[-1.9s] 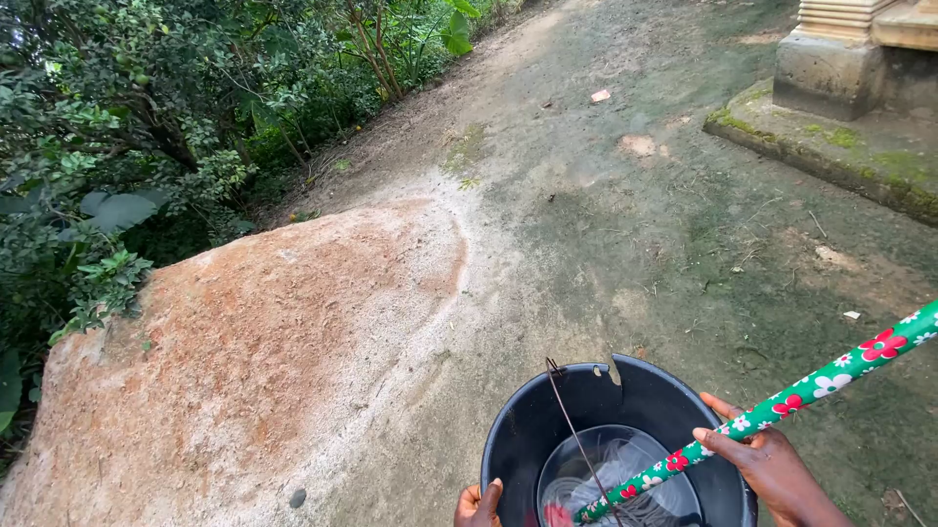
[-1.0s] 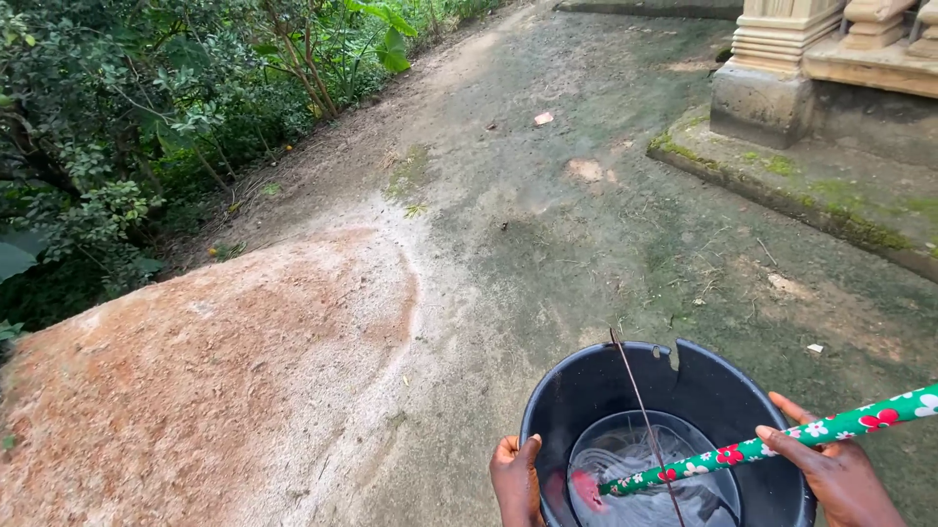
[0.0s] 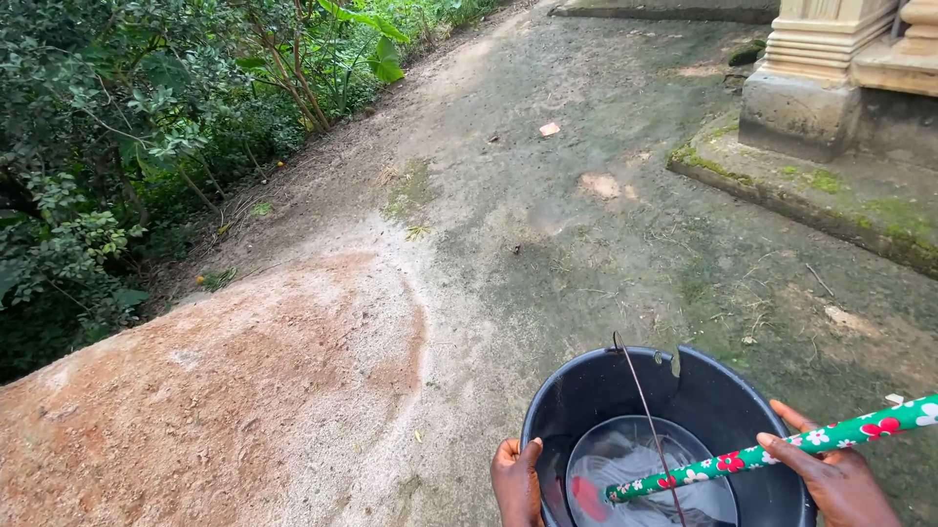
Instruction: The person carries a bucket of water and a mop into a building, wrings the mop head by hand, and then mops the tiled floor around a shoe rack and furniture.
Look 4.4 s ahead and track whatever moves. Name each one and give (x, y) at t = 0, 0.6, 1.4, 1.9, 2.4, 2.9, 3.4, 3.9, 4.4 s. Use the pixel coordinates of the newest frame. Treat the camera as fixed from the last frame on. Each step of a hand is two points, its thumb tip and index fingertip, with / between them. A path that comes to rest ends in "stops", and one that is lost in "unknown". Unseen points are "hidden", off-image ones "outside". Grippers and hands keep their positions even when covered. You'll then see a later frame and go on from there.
black plastic bucket: (663, 455) (630, 333) (650, 286) (653, 274) (634, 267) (577, 223) (539, 204) (538, 190) (545, 135)
mop with green floral handle: (762, 455) (731, 322) (725, 284) (725, 282) (699, 279) (624, 236) (583, 193) (591, 164) (585, 117)
left hand: (536, 440)/(529, 452) (541, 355)/(533, 364) (557, 286)/(553, 293) (564, 265)/(558, 273) (552, 260)/(546, 266) (512, 217)/(507, 222) (480, 216)/(476, 219) (482, 216)/(478, 221) (494, 153)/(490, 157)
right hand: (766, 440)/(773, 413) (710, 324)/(714, 309) (727, 269)/(729, 267) (733, 268)/(742, 256) (708, 263)/(718, 257) (640, 225)/(641, 222) (578, 185)/(590, 182) (572, 167)/(581, 165) (576, 114)/(585, 112)

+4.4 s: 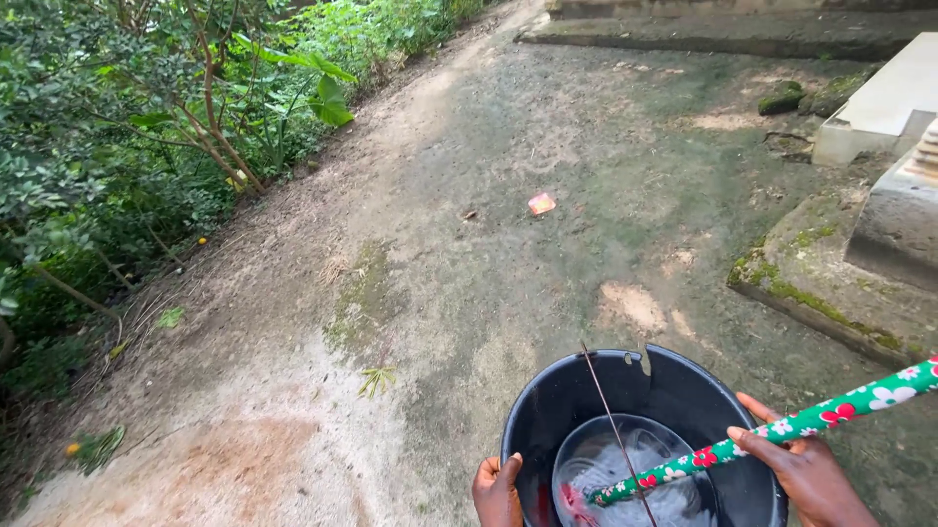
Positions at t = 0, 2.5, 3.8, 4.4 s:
black plastic bucket: (642, 451) (658, 166) (647, 96) (708, 72)
mop with green floral handle: (755, 439) (737, 132) (708, 67) (788, 34)
left hand: (516, 456)/(508, 469) (588, 182)/(582, 185) (600, 107)/(593, 110) (659, 87)/(651, 90)
right hand: (734, 434)/(738, 404) (700, 134)/(714, 134) (681, 68)/(697, 68) (743, 41)/(755, 44)

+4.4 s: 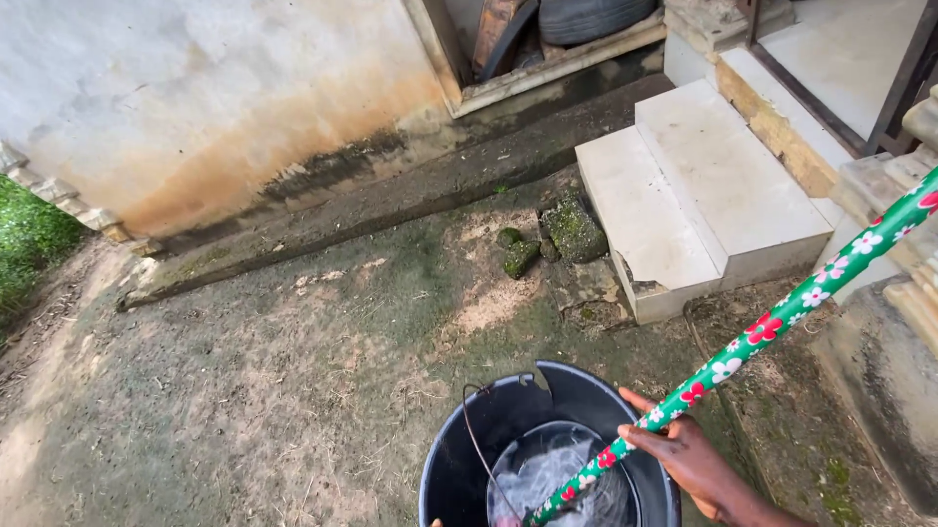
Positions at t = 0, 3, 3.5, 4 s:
black plastic bucket: (550, 457) outside outside outside
mop with green floral handle: (703, 381) outside outside outside
right hand: (621, 431)/(623, 398) outside outside outside

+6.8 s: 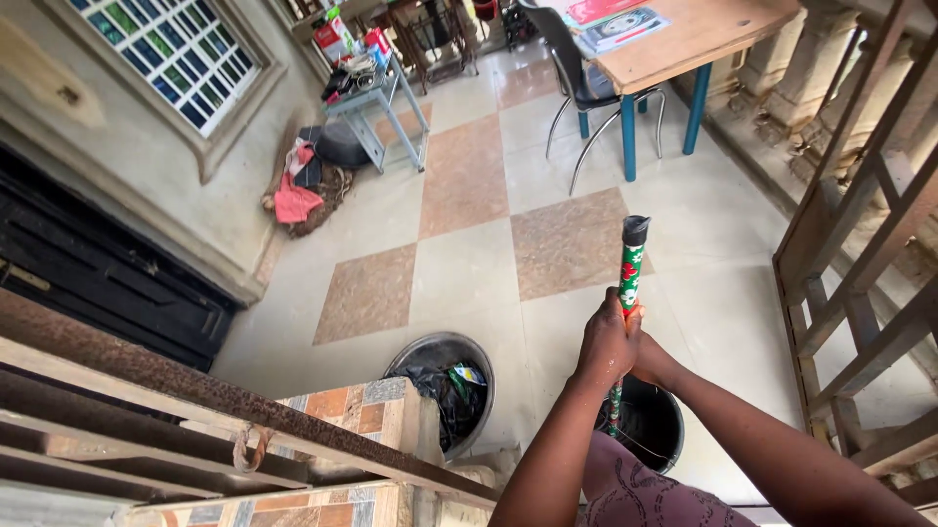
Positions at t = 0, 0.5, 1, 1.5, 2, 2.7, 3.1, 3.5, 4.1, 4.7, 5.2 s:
black plastic bucket: (639, 425) (639, 425) (639, 425) (639, 425) (639, 425) (639, 425) (556, 416) (555, 412) (555, 408) (539, 383) (520, 270)
mop with green floral handle: (623, 344) (625, 339) (621, 351) (589, 356) (577, 344) (578, 361) (629, 366) (611, 363) (599, 359) (616, 359) (546, 272)
left hand: (642, 309)/(626, 299) (644, 318)/(628, 309) (639, 328)/(622, 317) (606, 329)/(591, 321) (592, 335)/(579, 322) (611, 358)/(597, 340) (661, 373)/(646, 350) (643, 372)/(628, 349) (633, 369)/(616, 347) (642, 372)/(631, 350) (571, 278)/(557, 261)
right hand: (605, 352)/(604, 338) (607, 358)/(606, 346) (603, 367)/(603, 353) (633, 340)/(617, 326) (584, 296)/(575, 287) (575, 286)/(574, 305) (660, 291)/(656, 314) (630, 294)/(630, 315) (606, 293)/(607, 314) (636, 309)/(631, 327) (545, 245)/(543, 250)

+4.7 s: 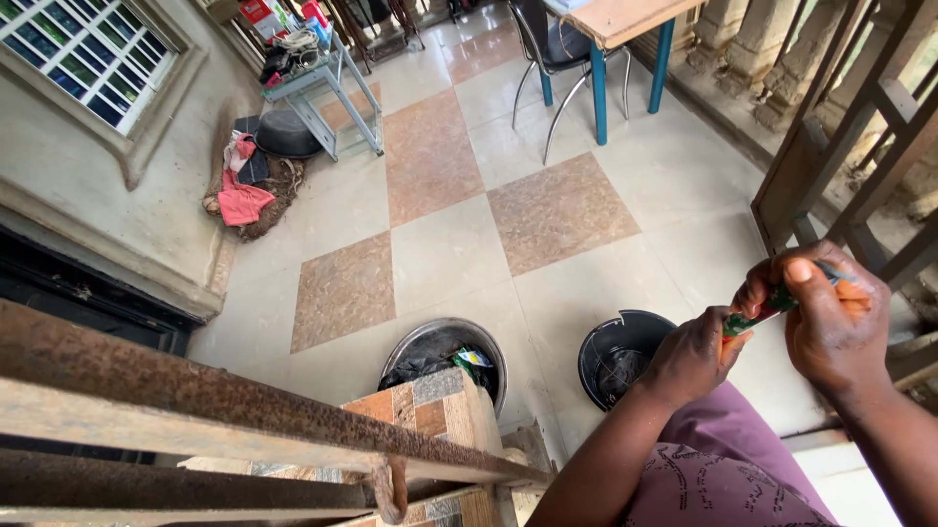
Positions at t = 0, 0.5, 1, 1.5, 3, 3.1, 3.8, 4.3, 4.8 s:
black plastic bucket: (633, 365) (572, 240) (548, 122) (547, 60) (482, 66) (479, 66) (441, 44) (419, 20) (428, 0)
mop with green floral handle: (733, 325) (603, 239) (588, 117) (568, 68) (480, 62) (476, 60) (449, 42) (436, 32) (436, 2)
left hand: (745, 335)/(725, 312) (621, 244)/(604, 227) (602, 129)/(592, 122) (577, 90)/(574, 83) (494, 81)/(483, 66) (491, 75)/(483, 64) (460, 58)/(457, 49) (442, 42)/(442, 37) (441, 17)/(442, 16)
right hand: (793, 261)/(775, 284) (618, 206)/(610, 213) (611, 81)/(606, 95) (571, 26)/(567, 45) (465, 38)/(469, 43) (460, 32)/(465, 39) (434, 22)/(438, 24) (426, 19)/(429, 15) outside

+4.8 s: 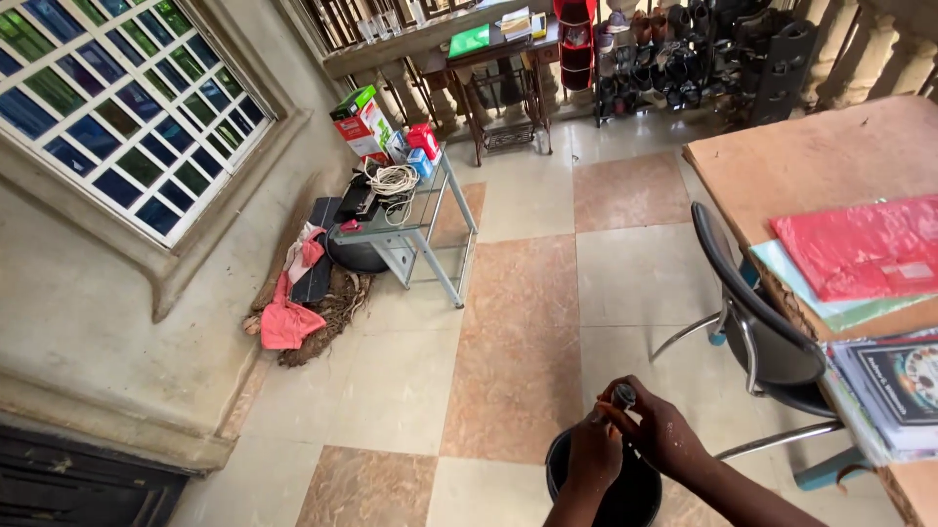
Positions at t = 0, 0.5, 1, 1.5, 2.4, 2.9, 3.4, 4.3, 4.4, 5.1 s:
black plastic bucket: (604, 477) (624, 424) (614, 345) (575, 284) (517, 211) (489, 145) (514, 112) (536, 70) (536, 61) (525, 48)
mop with green floral handle: (614, 414) (636, 366) (622, 324) (604, 257) (554, 202) (524, 163) (534, 121) (557, 69) (557, 63) (534, 52)
left hand: (613, 421)/(614, 405) (631, 383)/(630, 369) (618, 328)/(619, 317) (611, 277)/(606, 265) (562, 217)/(560, 212) (539, 171)/(539, 169) (539, 138)/(538, 132) (558, 92)/(558, 85) (559, 85)/(559, 80) (540, 74)/(538, 71)
right hand: (604, 409)/(610, 396) (629, 357)/(632, 347) (615, 319)/(618, 305) (601, 242)/(607, 233) (545, 185)/(555, 181) (531, 157)/(538, 146) (526, 103)/(530, 101) (551, 46)/(557, 47) (551, 40)/(556, 42) (528, 30)/(532, 27)

